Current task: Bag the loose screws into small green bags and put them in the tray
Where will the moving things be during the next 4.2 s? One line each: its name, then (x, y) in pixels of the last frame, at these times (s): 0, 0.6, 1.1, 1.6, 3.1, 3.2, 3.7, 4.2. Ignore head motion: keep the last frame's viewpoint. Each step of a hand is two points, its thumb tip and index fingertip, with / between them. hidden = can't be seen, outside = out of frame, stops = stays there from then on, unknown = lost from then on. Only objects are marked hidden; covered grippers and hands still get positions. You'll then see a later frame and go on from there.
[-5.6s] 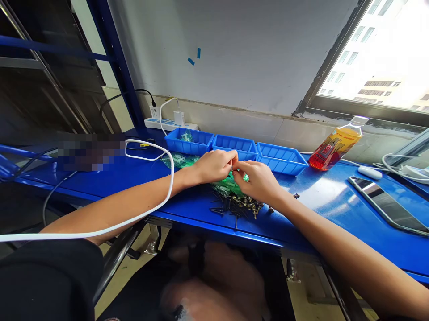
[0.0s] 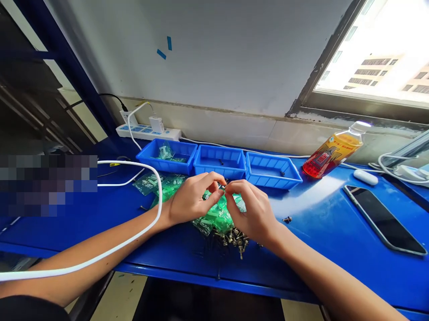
long black screw: (219, 269) (219, 269) (219, 269) (219, 269) (224, 189) (225, 189) (223, 190) hidden
left hand: (222, 191)/(223, 189) (219, 186)/(220, 194) (219, 184)/(219, 195) (214, 236)/(218, 245) (223, 192)/(223, 190) (223, 191)/(223, 190) (221, 192)/(220, 192) (216, 185)/(218, 187)
right hand: (230, 194)/(223, 197) (226, 190)/(220, 188) (237, 178)/(230, 176) (273, 162)/(279, 148) (230, 191)/(227, 195) (231, 190)/(228, 194) (229, 192)/(223, 195) (240, 279)/(237, 292)

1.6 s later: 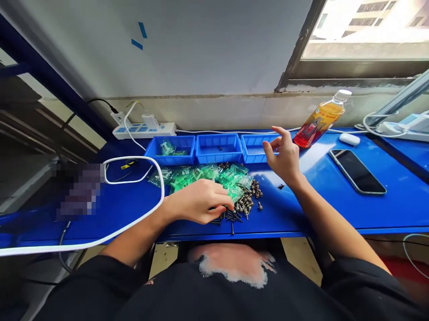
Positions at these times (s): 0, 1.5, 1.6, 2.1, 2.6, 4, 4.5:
long black screw: (233, 227) (226, 172) (226, 171) (225, 173) hidden hidden hidden
left hand: (224, 208)/(228, 213) (225, 175)/(225, 172) (225, 174)/(225, 173) (224, 175)/(223, 175) (218, 170)/(220, 171) (229, 186)/(232, 185) (230, 191)/(232, 191)
right hand: (264, 142)/(268, 128) (230, 172)/(229, 176) (231, 172)/(229, 175) (230, 174)/(226, 177) (247, 231)/(246, 239) (240, 243)/(243, 243) (218, 242)/(226, 243)

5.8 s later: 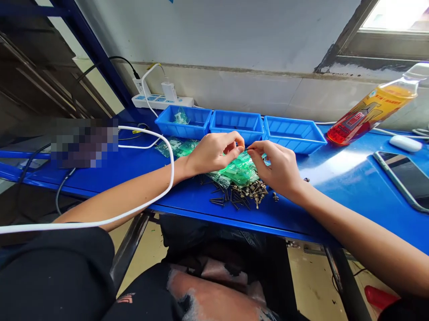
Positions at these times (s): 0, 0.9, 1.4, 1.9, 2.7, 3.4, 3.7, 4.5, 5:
long black screw: (245, 149) (242, 150) (252, 148) stops
left hand: (242, 151)/(240, 152) (241, 152)/(241, 149) (247, 154)/(247, 149) (246, 153)/(249, 148) (245, 152)/(249, 153) (245, 154)/(253, 152) stops
right hand: (251, 151)/(248, 153) (250, 152)/(246, 152) (259, 150)/(256, 152) (260, 150)/(258, 152) (259, 154)/(256, 156) (257, 154)/(255, 158) stops

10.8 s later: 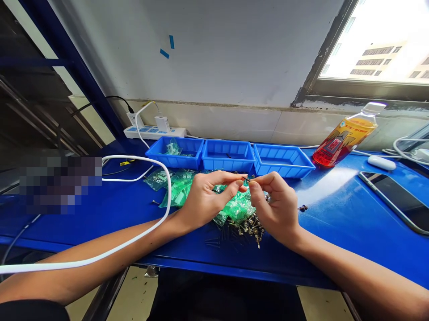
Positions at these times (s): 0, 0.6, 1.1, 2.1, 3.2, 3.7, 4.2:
left hand: (241, 183)/(248, 182) (246, 187)/(251, 188) (244, 183)/(250, 184) (239, 185)/(242, 192) (243, 193)/(247, 188) stops

